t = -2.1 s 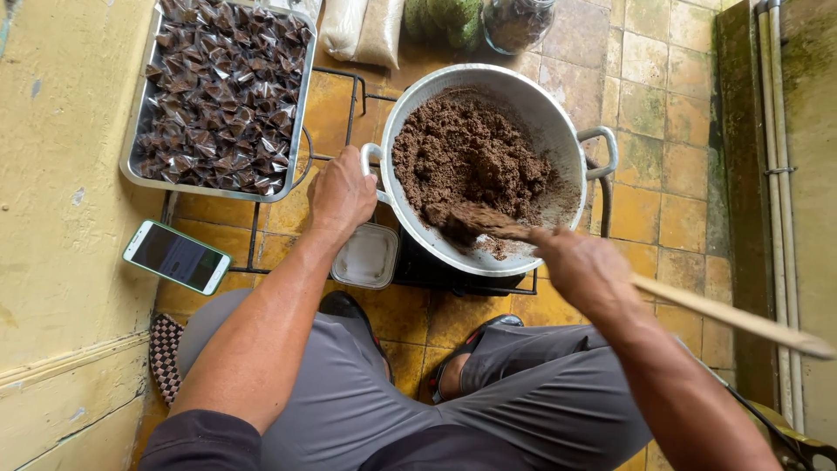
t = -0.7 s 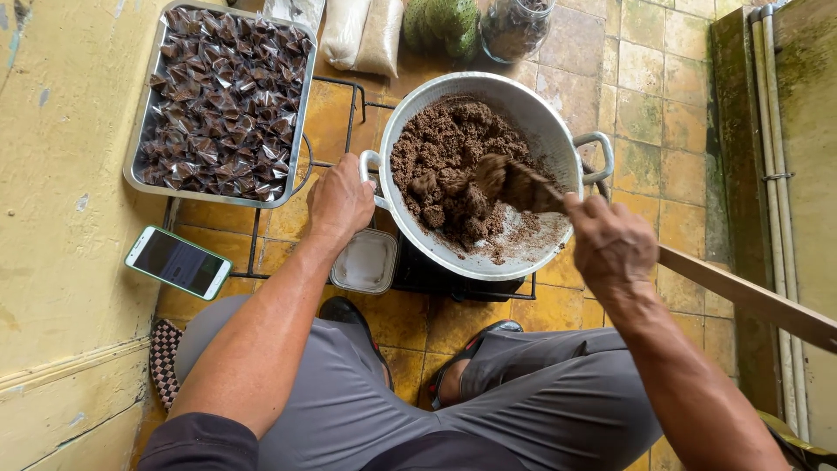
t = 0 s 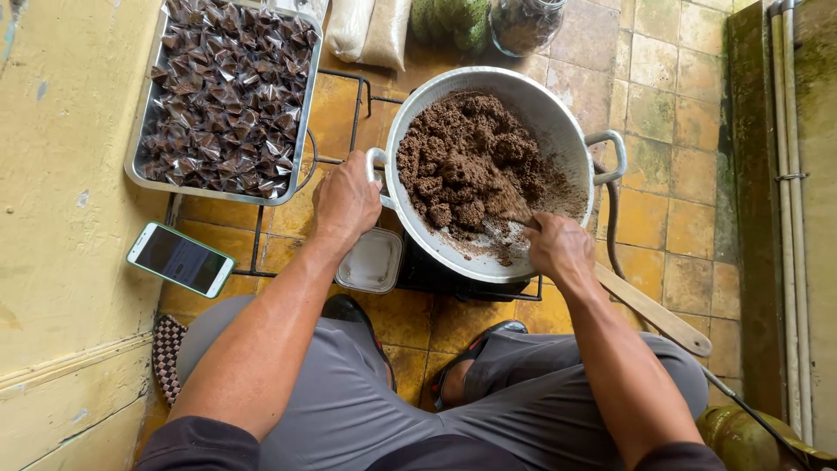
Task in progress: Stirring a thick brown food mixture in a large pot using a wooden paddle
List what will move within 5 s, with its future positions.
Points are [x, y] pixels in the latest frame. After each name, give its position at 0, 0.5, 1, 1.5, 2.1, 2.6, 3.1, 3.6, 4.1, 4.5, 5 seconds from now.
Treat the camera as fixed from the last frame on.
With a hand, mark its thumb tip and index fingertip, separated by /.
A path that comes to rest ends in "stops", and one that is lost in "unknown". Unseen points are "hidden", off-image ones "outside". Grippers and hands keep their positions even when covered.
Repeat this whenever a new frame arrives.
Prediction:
long wooden paddle: [596, 272] [628, 266] [657, 229] [644, 250] [621, 184] [663, 220] [658, 241] [645, 213] [665, 257] [610, 220] [664, 232]
right hand: [529, 234]/[532, 230] [566, 219]/[563, 207] [607, 181]/[605, 180] [581, 218]/[570, 216] [555, 156]/[548, 150] [585, 189]/[573, 183] [597, 213]/[591, 210] [568, 186]/[556, 177] [590, 234]/[590, 236] [546, 193]/[544, 182] [578, 194]/[569, 177]

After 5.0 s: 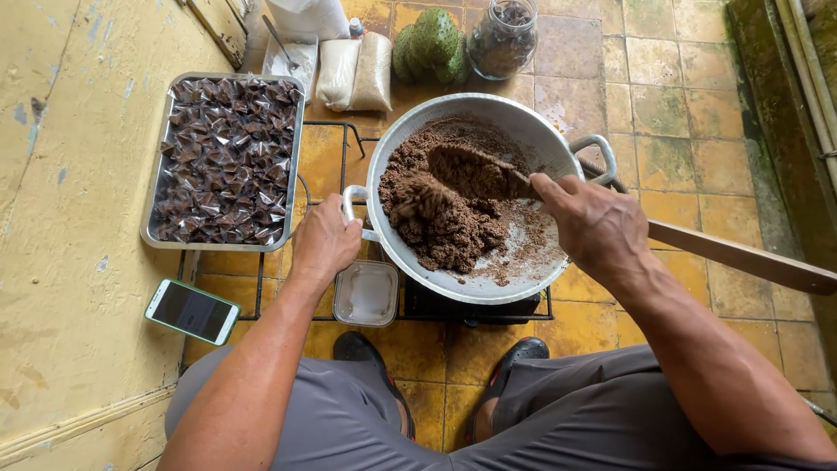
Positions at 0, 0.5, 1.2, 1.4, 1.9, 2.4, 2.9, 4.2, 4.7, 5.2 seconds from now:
long wooden paddle: [646, 229] [606, 243] [650, 231] [588, 219] [615, 226] [637, 211] [607, 213] [634, 222] [672, 245] [675, 275]
right hand: [550, 201]/[539, 187] [530, 225]/[519, 216] [552, 200]/[547, 192] [498, 194]/[495, 192] [535, 212]/[537, 211] [541, 187]/[552, 196] [517, 180]/[528, 189] [555, 199]/[565, 202] [570, 216]/[570, 220] [564, 243]/[583, 254]

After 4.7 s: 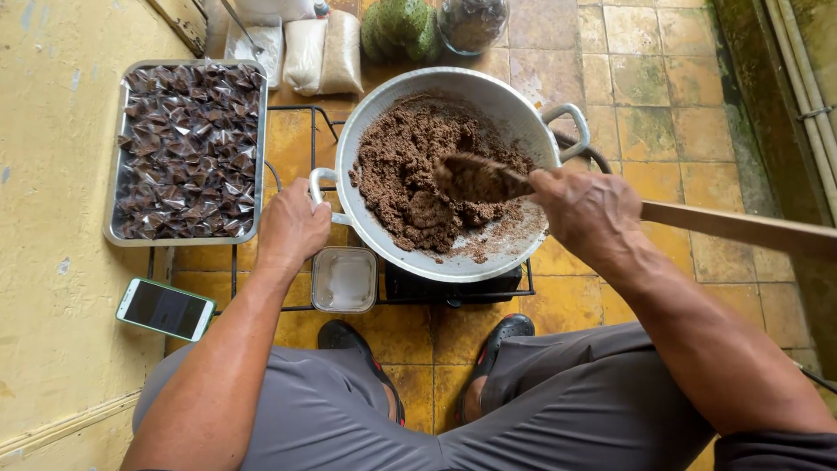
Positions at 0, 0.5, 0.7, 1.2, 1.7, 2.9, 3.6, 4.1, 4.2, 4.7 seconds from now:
long wooden paddle: [645, 211] [651, 242] [603, 228] [607, 211] [644, 185] [592, 222] [641, 209] [563, 202] [586, 203] [569, 191]
right hand: [542, 188]/[543, 192] [541, 217]/[561, 227] [511, 194]/[524, 206] [517, 188]/[526, 188] [552, 158]/[559, 160] [493, 223]/[497, 222] [541, 198]/[553, 196] [475, 183]/[483, 192] [498, 187]/[505, 192] [479, 167]/[491, 177]

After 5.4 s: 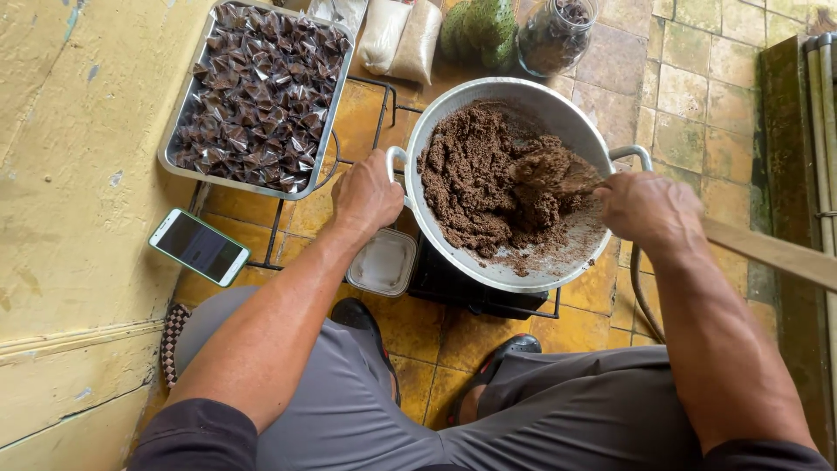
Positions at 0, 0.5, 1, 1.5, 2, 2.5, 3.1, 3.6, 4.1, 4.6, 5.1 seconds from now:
long wooden paddle: [701, 228] [615, 203] [701, 227] [603, 231] [679, 229] [595, 247] [675, 259] [680, 262] [680, 315] [600, 281] [596, 244]
right hand: [603, 187]/[613, 204] [537, 159]/[540, 180] [605, 184]/[613, 205] [518, 204]/[528, 215] [591, 198]/[606, 201] [516, 211]/[526, 231] [592, 224]/[617, 238] [594, 235]/[605, 239] [599, 298]/[599, 280] [529, 240]/[542, 251] [564, 203]/[565, 185]

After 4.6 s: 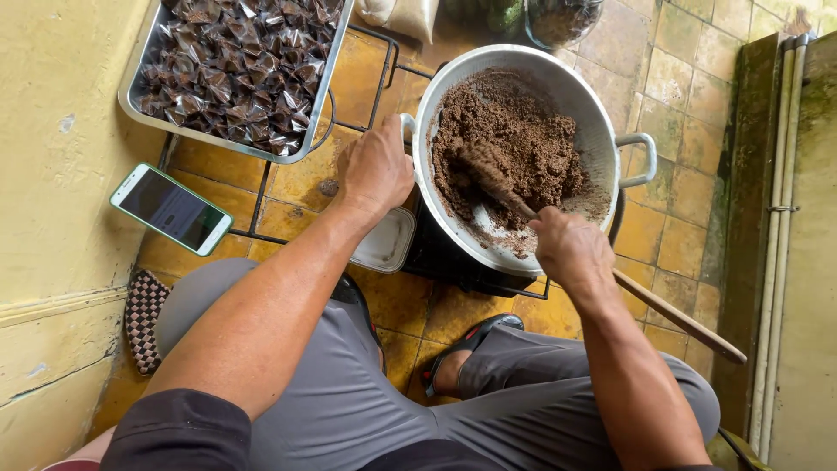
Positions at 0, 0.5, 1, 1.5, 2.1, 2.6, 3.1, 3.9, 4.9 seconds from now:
long wooden paddle: [604, 268] [605, 232] [605, 290] [609, 274] [678, 296] [628, 275] [656, 333] [705, 316] [639, 301]
right hand: [537, 223]/[547, 235] [578, 188]/[579, 169] [547, 256]/[545, 231] [563, 225]/[563, 227] [617, 245]/[609, 254] [586, 219]/[585, 216] [587, 285]/[576, 256] [621, 249]/[613, 255] [574, 241]/[579, 228]

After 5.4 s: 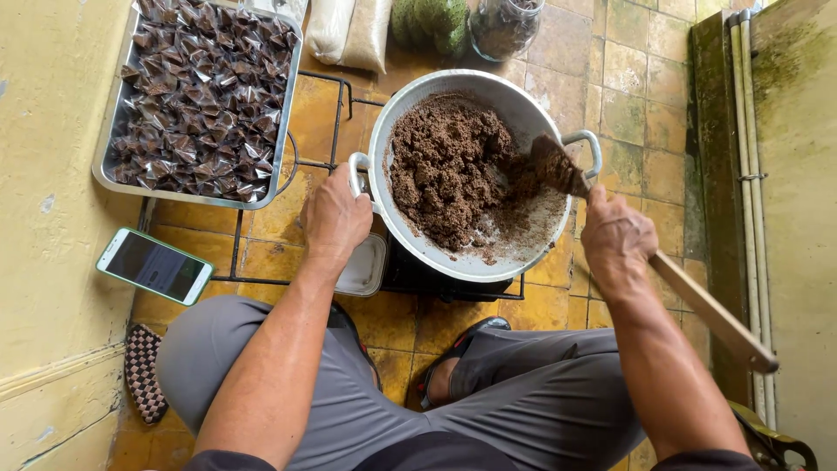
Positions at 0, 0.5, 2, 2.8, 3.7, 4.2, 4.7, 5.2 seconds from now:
long wooden paddle: [649, 254] [679, 289] [661, 257] [583, 305] [548, 362] [562, 390] [645, 375] [612, 357]
right hand: [597, 215]/[603, 210] [582, 252]/[604, 288] [575, 226]/[596, 234] [482, 255]/[490, 234] [520, 292]/[521, 275] [534, 340]/[529, 317] [608, 328]/[598, 303] [546, 312]/[540, 290]

